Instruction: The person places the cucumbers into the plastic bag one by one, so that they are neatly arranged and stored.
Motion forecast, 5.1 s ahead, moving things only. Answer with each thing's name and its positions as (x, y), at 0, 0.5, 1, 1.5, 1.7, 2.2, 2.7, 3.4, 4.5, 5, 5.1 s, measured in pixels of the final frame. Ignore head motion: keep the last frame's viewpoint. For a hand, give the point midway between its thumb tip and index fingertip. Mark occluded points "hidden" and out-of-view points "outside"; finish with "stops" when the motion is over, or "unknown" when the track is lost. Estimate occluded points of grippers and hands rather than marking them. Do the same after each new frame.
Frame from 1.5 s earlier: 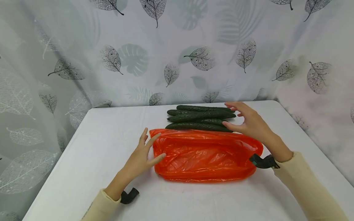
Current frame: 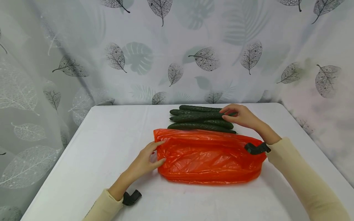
right hand: (224, 115) (222, 111) (219, 111) (215, 112) (214, 114) (212, 116) (212, 115) (212, 114) (218, 111) (220, 113) (220, 114)

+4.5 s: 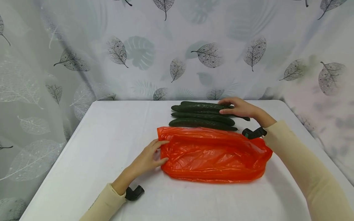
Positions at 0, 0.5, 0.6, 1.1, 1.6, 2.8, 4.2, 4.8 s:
long dark green cucumber: (210, 110) (212, 111) (212, 111) (210, 116) (208, 122) (211, 143) stops
right hand: (221, 108) (222, 110) (222, 111) (221, 116) (219, 123) (222, 144) (216, 147) (217, 145)

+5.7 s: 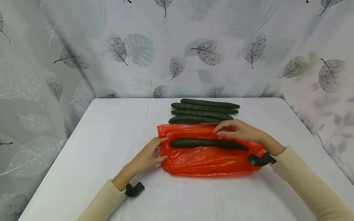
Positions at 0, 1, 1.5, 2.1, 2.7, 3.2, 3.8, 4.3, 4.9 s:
right hand: (219, 135) (214, 118) (215, 108) (216, 102) (211, 99) (212, 98) (208, 102) stops

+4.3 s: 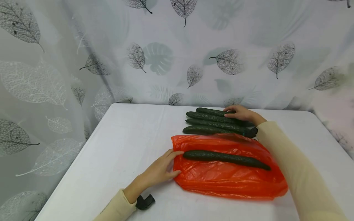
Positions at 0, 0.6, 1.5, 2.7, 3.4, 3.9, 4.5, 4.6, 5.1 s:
curved dark green cucumber: (226, 114) (228, 115) (232, 111) (232, 118) (231, 130) (229, 142) (228, 156) (228, 158) (228, 167)
right hand: (225, 114) (226, 113) (232, 109) (234, 116) (235, 130) (231, 141) (230, 155) (230, 157) (228, 166)

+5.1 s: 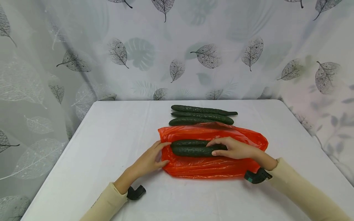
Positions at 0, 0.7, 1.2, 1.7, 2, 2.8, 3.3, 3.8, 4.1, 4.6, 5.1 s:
right hand: (211, 151) (209, 156) (209, 158) (211, 154) (211, 148) (212, 127) (212, 115) (212, 107) (213, 105) (212, 104) (207, 110)

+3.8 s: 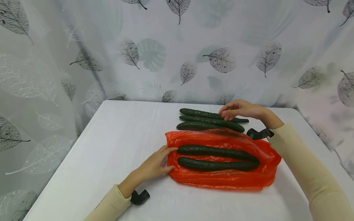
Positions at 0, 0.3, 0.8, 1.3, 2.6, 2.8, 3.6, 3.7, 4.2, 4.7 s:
dark green cucumber with narrow neck: (214, 115) (214, 115) (214, 115) (214, 116) (216, 113) (217, 111) (221, 109) (222, 110) (224, 112) (222, 117)
right hand: (223, 113) (224, 110) (223, 109) (217, 115) (216, 113) (218, 111) (224, 109) (225, 109) (228, 111) (229, 116)

